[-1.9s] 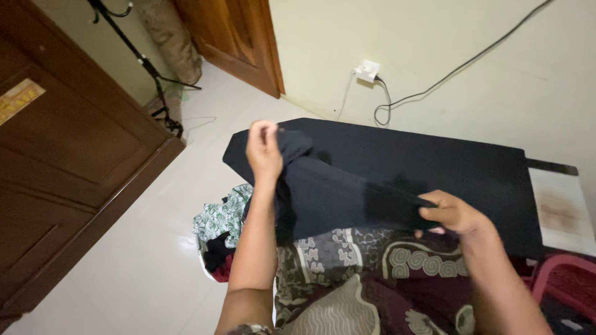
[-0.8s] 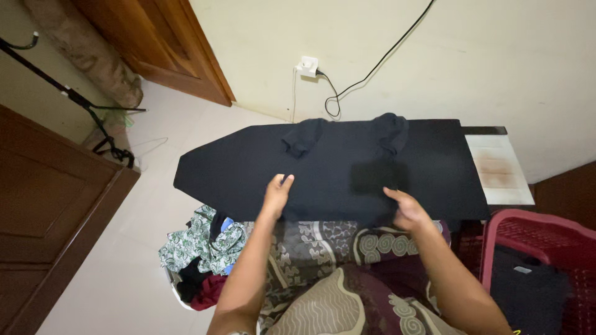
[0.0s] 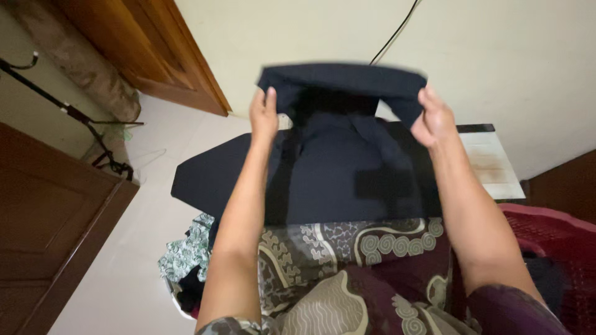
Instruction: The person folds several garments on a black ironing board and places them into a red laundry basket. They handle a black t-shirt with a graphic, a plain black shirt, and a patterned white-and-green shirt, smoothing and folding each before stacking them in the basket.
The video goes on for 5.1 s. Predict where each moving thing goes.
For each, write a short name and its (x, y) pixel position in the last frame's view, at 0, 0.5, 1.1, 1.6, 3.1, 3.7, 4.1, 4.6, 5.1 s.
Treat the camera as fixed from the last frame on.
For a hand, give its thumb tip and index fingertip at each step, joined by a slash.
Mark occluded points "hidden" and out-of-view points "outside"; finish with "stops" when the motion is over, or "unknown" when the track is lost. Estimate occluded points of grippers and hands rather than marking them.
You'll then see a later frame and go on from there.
plain black shirt: (343, 98) (350, 166) (359, 168) (357, 170) (341, 224) (344, 178) (350, 179) (347, 176) (334, 172)
left hand: (274, 91)/(273, 93) (342, 210)/(326, 194) (370, 200)/(365, 205) (274, 156)/(276, 157) (194, 194)/(209, 180) (275, 171)/(263, 157) (270, 206)/(259, 212) (250, 187)/(254, 187) (228, 187)/(238, 178)
right hand: (417, 93)/(408, 80) (450, 132)/(442, 128) (384, 198)/(368, 199) (428, 200)/(421, 195) (523, 201)/(527, 183) (404, 188)/(412, 175) (375, 222)/(364, 223) (342, 203)/(331, 210) (438, 186)/(427, 178)

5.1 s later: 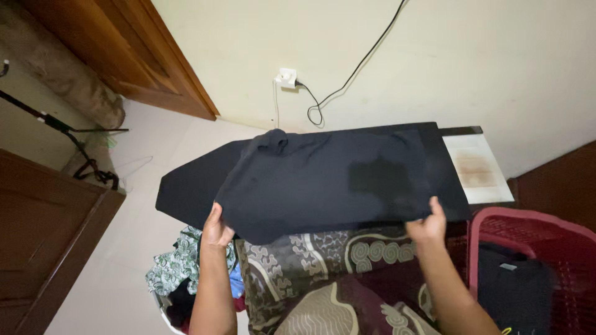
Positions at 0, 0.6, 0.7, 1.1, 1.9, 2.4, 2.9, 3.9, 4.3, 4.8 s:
plain black shirt: (326, 183) (343, 96) (342, 107) (334, 185) (334, 188) (332, 188) (334, 196) (330, 188) stops
left hand: (216, 202)/(228, 191) (192, 98)/(201, 89) (198, 117)/(206, 113) (233, 209)/(236, 215) (239, 210)/(228, 210) (242, 152)/(234, 155) (244, 147)/(240, 153) (325, 171)/(318, 150) (273, 165)/(255, 152) (281, 201)/(268, 185)
right hand: (432, 196)/(420, 188) (481, 93)/(466, 86) (468, 112)/(455, 107) (433, 197)/(438, 188) (432, 206)/(448, 189) (402, 140)/(421, 141) (408, 128)/(414, 125) (340, 164)/(340, 146) (391, 153)/(404, 137) (395, 190)/(408, 175)

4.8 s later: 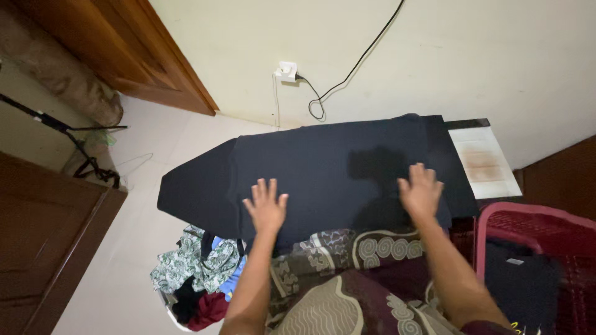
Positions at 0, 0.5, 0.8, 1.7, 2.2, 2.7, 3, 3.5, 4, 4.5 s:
left hand: (285, 195)/(271, 179) (243, 223)/(214, 223) (244, 228)/(232, 231) (235, 231)/(235, 218) (226, 175)/(228, 170) (241, 200)/(231, 191) (243, 197)/(232, 201) (230, 206)/(223, 212) (230, 207)/(227, 205) (281, 201)/(271, 181)
right hand: (401, 181)/(413, 165) (437, 205)/(457, 195) (439, 212)/(466, 207) (460, 208)/(461, 200) (440, 164)/(442, 154) (412, 191)/(402, 173) (426, 187)/(409, 170) (442, 203)/(419, 187) (407, 209)/(394, 194) (303, 216)/(293, 199)

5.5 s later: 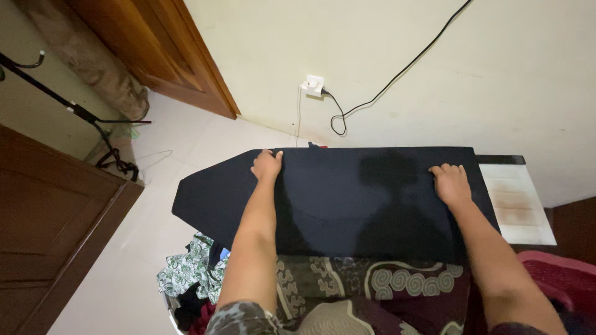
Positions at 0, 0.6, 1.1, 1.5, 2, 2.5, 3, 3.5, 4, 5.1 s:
plain black shirt: (365, 205) (362, 203) (356, 224) (358, 216) (362, 218) (355, 219) (364, 219) (363, 219) (367, 219) (350, 223)
left hand: (281, 153)/(270, 153) (274, 142)/(273, 140) (249, 213)/(248, 207) (257, 204)/(254, 210) (264, 202)/(251, 191) (295, 206)/(286, 187) (368, 228)/(370, 223) (369, 212)/(370, 210) (391, 237)/(397, 216) (294, 192)/(314, 182)
right hand: (436, 177)/(431, 171) (454, 180)/(453, 176) (465, 248)/(457, 243) (413, 223)/(414, 220) (307, 228)/(302, 202) (398, 218)/(408, 201) (456, 201)/(464, 207) (458, 200)/(465, 194) (446, 213)/(456, 200) (331, 200)/(330, 180)

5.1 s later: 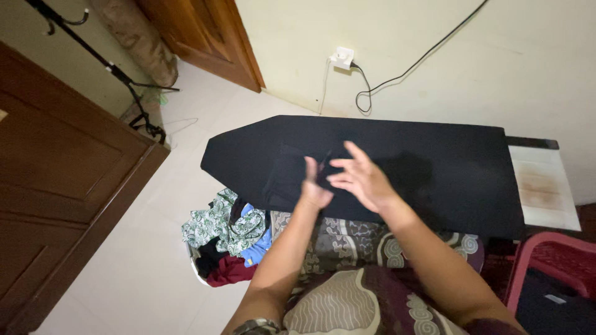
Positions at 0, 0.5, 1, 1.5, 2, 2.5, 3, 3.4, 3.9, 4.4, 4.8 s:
plain black shirt: (368, 191) (367, 188) (377, 186) (379, 190) (381, 192) (421, 181) (412, 186) (404, 184) (411, 183) (437, 197) (466, 231)
left hand: (315, 159)/(335, 151) (272, 163)/(281, 154) (281, 165)/(277, 151) (295, 167)/(284, 151) (292, 166)/(284, 152) (348, 174)/(354, 169) (348, 169)/(357, 172) (349, 174)/(355, 174) (363, 189)/(361, 189) (369, 199)/(393, 211) (422, 198)/(434, 212)
right hand: (352, 165)/(352, 148) (344, 211)/(342, 183) (340, 198)/(338, 179) (340, 191)/(359, 170) (359, 183)/(362, 179) (445, 135)/(451, 105) (356, 193)/(356, 169) (423, 171)/(430, 156) (436, 203)/(448, 199) (429, 218)/(421, 212) (479, 244)/(465, 233)

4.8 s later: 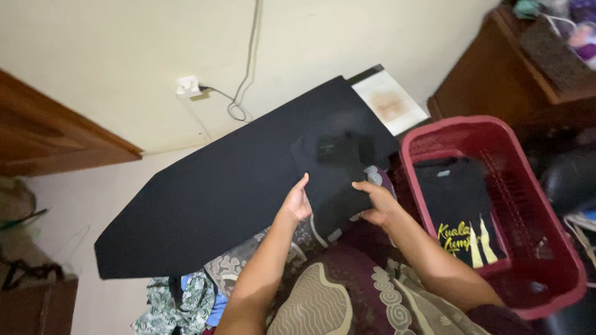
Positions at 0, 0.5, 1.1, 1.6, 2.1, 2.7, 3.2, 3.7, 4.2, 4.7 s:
plain black shirt: (337, 181) (422, 204) (481, 204) (454, 203) (455, 209) (468, 209) (455, 211) (445, 199) (445, 199) hidden
left hand: (306, 174)/(323, 177) (389, 174)/(391, 166) (464, 185)/(459, 178) (441, 181)/(421, 175) (445, 170)/(428, 173) (444, 165)/(434, 160) (443, 165)/(419, 149) (339, 150)/(331, 138) (184, 236)/(180, 228) (175, 299)/(150, 299)
right hand: (356, 184)/(346, 181) (471, 211)/(451, 196) (535, 231)/(533, 223) (484, 238)/(476, 239) (498, 239)/(492, 235) (510, 243)/(500, 237) (479, 248)/(519, 241) (433, 195)/(469, 171) (277, 211)/(272, 177) (215, 268)/(196, 246)

